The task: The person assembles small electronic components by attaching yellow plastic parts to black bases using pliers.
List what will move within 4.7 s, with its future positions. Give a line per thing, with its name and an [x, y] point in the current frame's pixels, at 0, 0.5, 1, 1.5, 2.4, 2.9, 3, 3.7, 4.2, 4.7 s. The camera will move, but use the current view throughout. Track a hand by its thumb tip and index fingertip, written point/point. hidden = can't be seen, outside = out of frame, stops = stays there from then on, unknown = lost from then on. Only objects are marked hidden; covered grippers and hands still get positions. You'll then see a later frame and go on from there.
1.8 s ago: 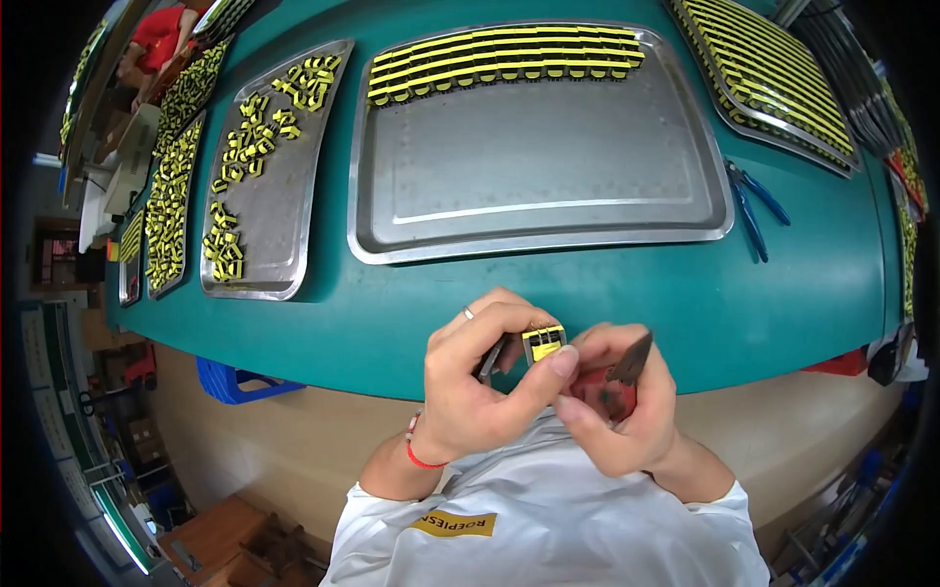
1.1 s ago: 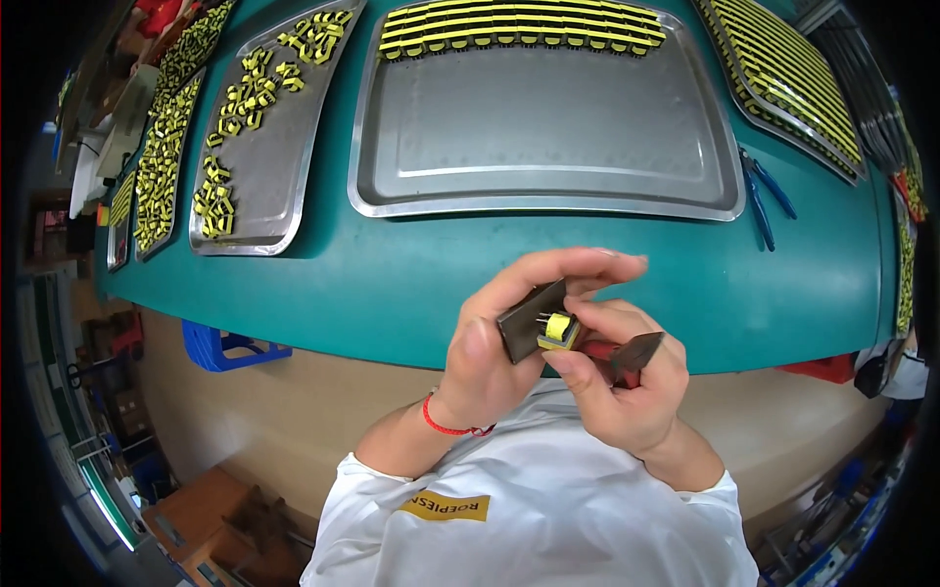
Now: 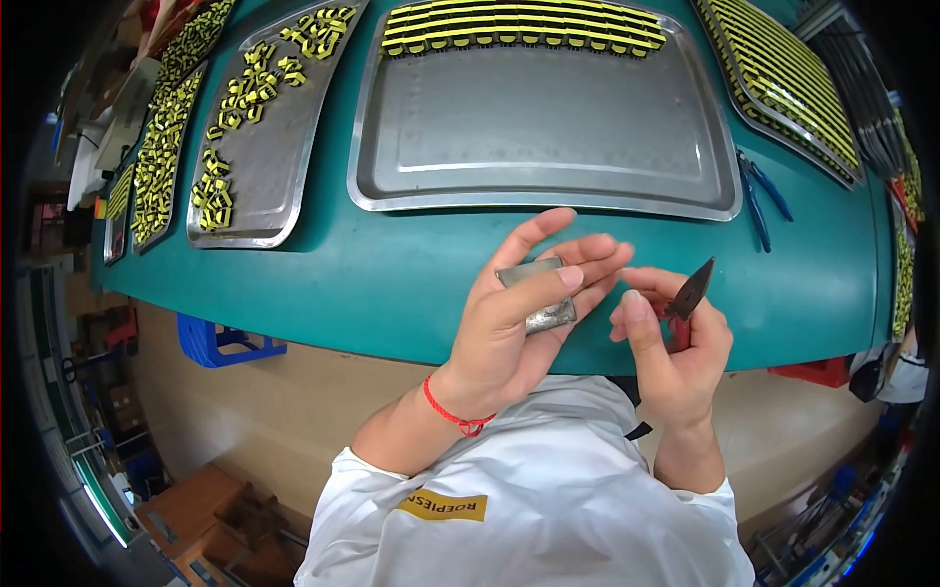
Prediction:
red-handled needle-nose pliers: [680, 308] [646, 341] [642, 319] [620, 319] [675, 56] [683, 62] [701, 71] [706, 279] [571, 378] [565, 384]
dark square metal plate: [535, 295] [533, 301] [588, 314] [540, 331] [467, 355] hidden hidden hidden [499, 331] [502, 339]
yellow and black transformer: [542, 298] [551, 314] hidden hidden [663, 55] stops
yellow and black transformer: hidden hidden hidden hidden hidden hidden hidden [257, 111] [519, 290] [533, 309]
left hand: [566, 266]/[572, 211] [587, 293]/[570, 221] [613, 331]/[618, 210] [564, 282]/[597, 242] [543, 334]/[527, 328] [527, 300]/[529, 301] [526, 296]/[524, 309] [278, 97]/[269, 110] [481, 287]/[548, 253] [497, 298]/[566, 285]
right hand: [630, 303]/[629, 274] [576, 354]/[587, 301] [591, 325]/[594, 287] [555, 327]/[568, 297] [673, 73]/[689, 65] [670, 75]/[673, 51] [689, 98]/[690, 80] [699, 285]/[680, 260] [586, 448]/[524, 416] [581, 435]/[530, 415]

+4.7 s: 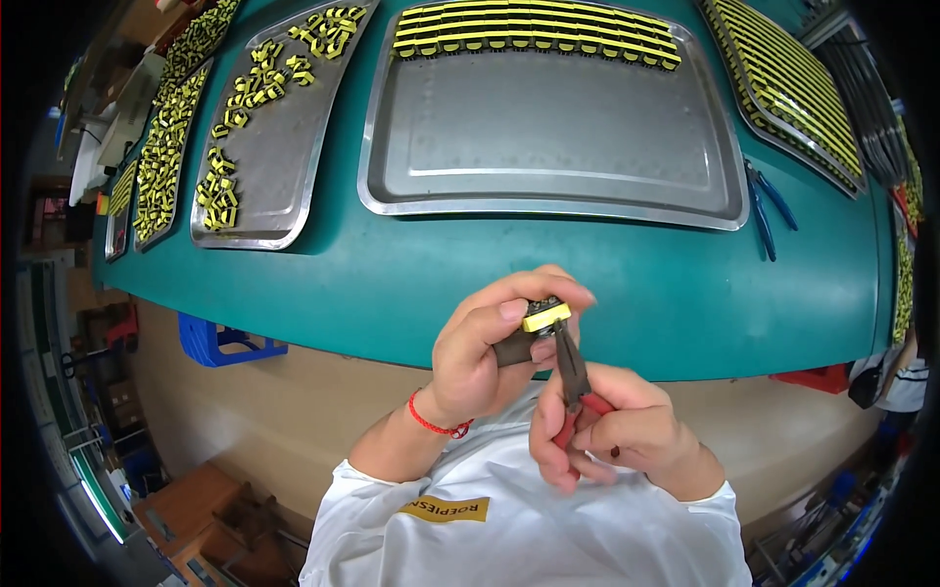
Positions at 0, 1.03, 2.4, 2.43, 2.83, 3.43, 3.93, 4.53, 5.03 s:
red-handled needle-nose pliers: [574, 390] [575, 372] [611, 361] [610, 361] [646, 329] [626, 324] [607, 344] [450, 99] [402, 70]
dark square metal plate: [514, 346] [501, 327] [552, 306] [551, 304] [529, 295] [584, 330] hidden hidden hidden
yellow and black transformer: [545, 317] [546, 303] [558, 336] [561, 334] [540, 310] hidden hidden [433, 112] [406, 67]
left hand: [509, 306]/[578, 293] [547, 314]/[558, 279] [524, 309]/[600, 262] [532, 306]/[601, 262] [576, 300]/[575, 239] [620, 349]/[624, 237] [548, 292]/[602, 266] unknown
right hand: [590, 440]/[539, 421] [578, 423]/[554, 396] [548, 362]/[568, 320] [547, 361]/[569, 317] [588, 346]/[601, 298] [583, 336]/[583, 301] [553, 347]/[569, 314] [452, 122]/[454, 102] [421, 72]/[425, 66]

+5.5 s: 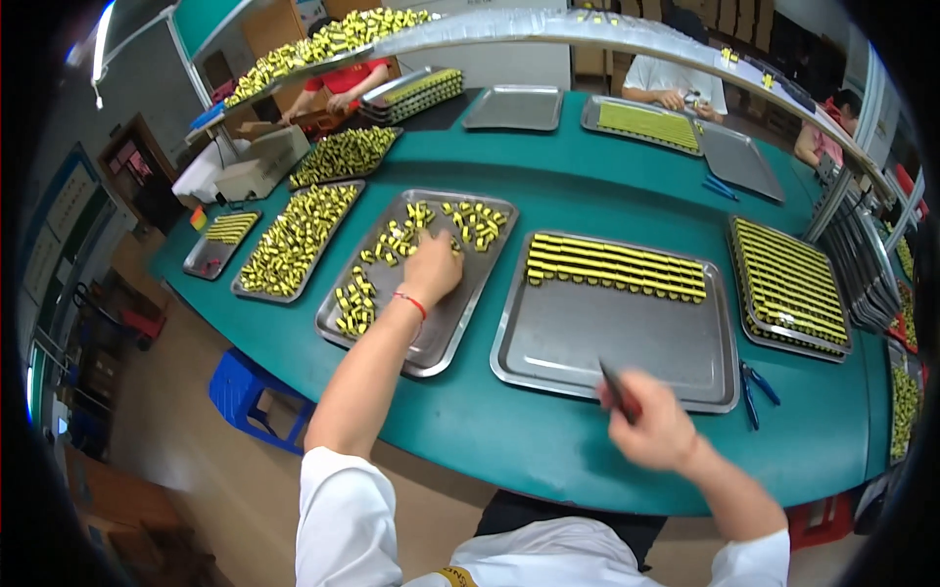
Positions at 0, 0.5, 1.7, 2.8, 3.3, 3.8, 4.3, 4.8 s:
red-handled needle-nose pliers: [618, 393] [653, 454] [617, 496] [615, 491] [615, 491] [618, 493] [658, 490] [646, 491]
dark square metal plate: hidden hidden [577, 429] [590, 464] [574, 457] [573, 454] [592, 469] [606, 449]
yellow and black transformer: hidden [490, 291] [600, 422] [604, 441] [606, 443] [607, 444] [626, 466] [611, 473]
left hand: [455, 255]/[442, 236] [471, 279]/[492, 285] [583, 423]/[607, 406] [588, 415]/[612, 456] [592, 451]/[612, 423] [603, 453]/[607, 430] [634, 478]/[631, 455] [556, 422]/[638, 420]
right hand: [620, 408]/[606, 390] [649, 479]/[633, 455] [617, 532]/[590, 509] [627, 532]/[590, 503] [631, 532]/[598, 509] [633, 533]/[591, 511] [610, 477]/[646, 452] [606, 491]/[623, 459]

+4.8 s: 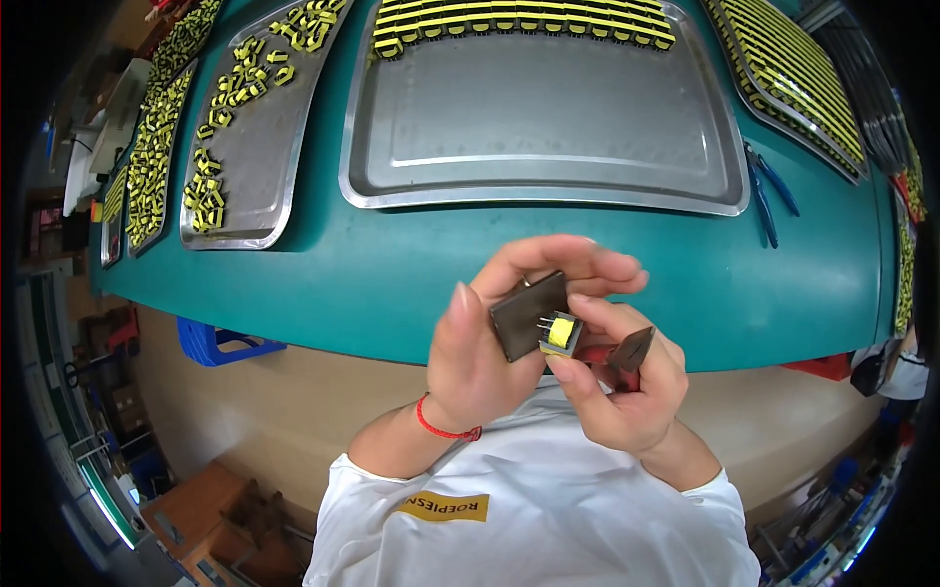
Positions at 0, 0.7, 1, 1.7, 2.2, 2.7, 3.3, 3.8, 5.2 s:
red-handled needle-nose pliers: [621, 364] [607, 363] [651, 332] [632, 331] [629, 320] [589, 320] [666, 102] [464, 53] [581, 362]
dark square metal plate: [527, 314] [548, 299] [532, 307] hidden hidden hidden hidden hidden [479, 309]
yellow and black transformer: [560, 335] [553, 333] [546, 309] [564, 313] [574, 315] [587, 250] [600, 147] [439, 66] [409, 44]
left hand: [416, 283]/[586, 245] [509, 290]/[606, 256] [545, 261]/[582, 226] [599, 346]/[631, 248] [588, 323]/[615, 245] [516, 282]/[555, 256] [226, 181]/[225, 184] [238, 138]/[230, 132] [556, 283]/[547, 237]
right hand: [556, 364]/[575, 308] [552, 353]/[570, 306] [579, 343]/[596, 285] [580, 343]/[580, 306] [582, 336]/[581, 302] [525, 340]/[533, 301] [607, 150]/[605, 109] [458, 74]/[472, 59] [599, 420]/[550, 395]

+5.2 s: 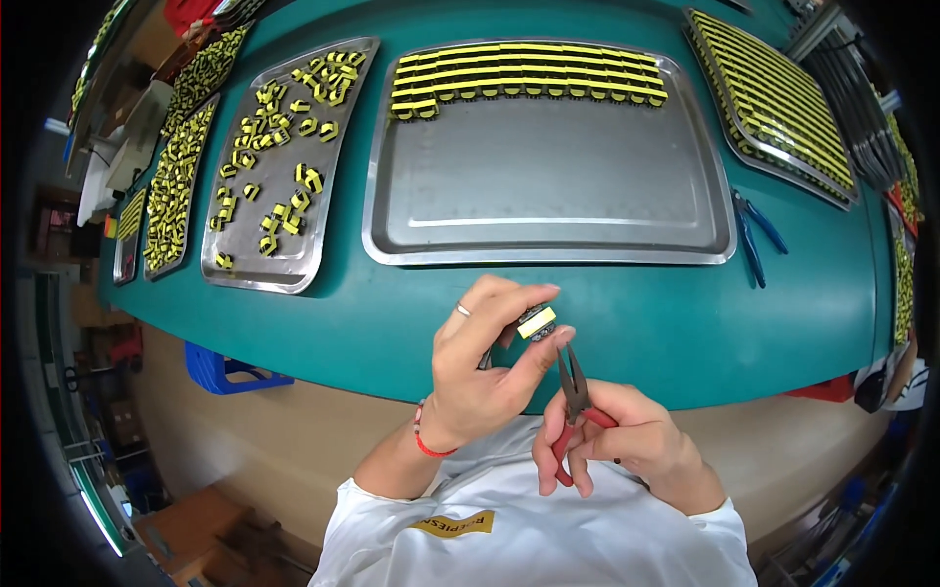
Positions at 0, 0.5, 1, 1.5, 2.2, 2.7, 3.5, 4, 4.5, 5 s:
red-handled needle-nose pliers: [577, 402] [577, 395] [631, 386] [611, 392] [617, 387] [605, 371] [627, 355] [595, 348] [648, 341] [638, 355]
dark square metal plate: [488, 357] [500, 373] [520, 361] [519, 345] [534, 364] [538, 374] [538, 347] [542, 350] [524, 324] hidden
yellow and black transformer: [536, 323] [555, 337] [570, 353] [556, 375] [561, 371] [553, 361] [545, 347] [546, 340] [534, 335] [557, 347]
left hand: [556, 333]/[548, 294] [546, 340]/[563, 305] [579, 359]/[575, 332] [425, 298]/[538, 252] [462, 343]/[593, 287] [526, 308]/[590, 276] [561, 308]/[575, 274] [533, 280]/[579, 282] [570, 322]/[564, 266] [602, 375]/[638, 293]
right hand: [593, 452]/[550, 430] [586, 442]/[554, 426] [568, 395]/[588, 351] [551, 400]/[568, 353] [562, 390]/[573, 345] [556, 379]/[570, 331] [578, 358]/[585, 334] [572, 350]/[568, 325] [589, 366]/[602, 334] [585, 379]/[591, 335]

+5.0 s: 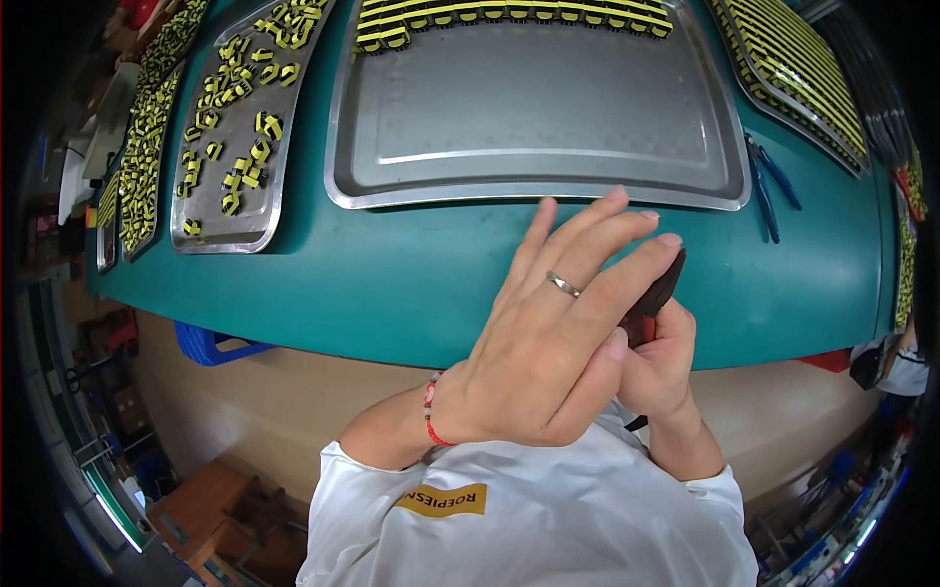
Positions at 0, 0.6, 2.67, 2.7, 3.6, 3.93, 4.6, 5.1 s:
red-handled needle-nose pliers: [646, 311] [633, 312] [634, 297] [637, 302] [593, 371] [598, 354] [596, 366] [597, 365]
dark square metal plate: hidden hidden [384, 288] [404, 299] [507, 293] [511, 317] [520, 339] hidden
yellow and black transformer: [553, 299] [578, 313] [417, 34] stops
yellow and black transformer: hidden hidden [433, 255] [459, 262] [551, 275] [570, 274] [577, 300] [581, 305]
left hand: [606, 334]/[651, 237] [603, 321]/[627, 238] [387, 265]/[437, 209] [413, 271]/[460, 216] [569, 289]/[561, 239] [570, 281]/[584, 235] [562, 310]/[602, 267] [562, 313]/[600, 271]
right hand: [585, 337]/[593, 285] [578, 327]/[580, 295] [609, 356]/[574, 321] [609, 359]/[579, 323] [606, 430]/[556, 413] [610, 416]/[559, 399] [600, 423]/[575, 415] [603, 423]/[570, 413]

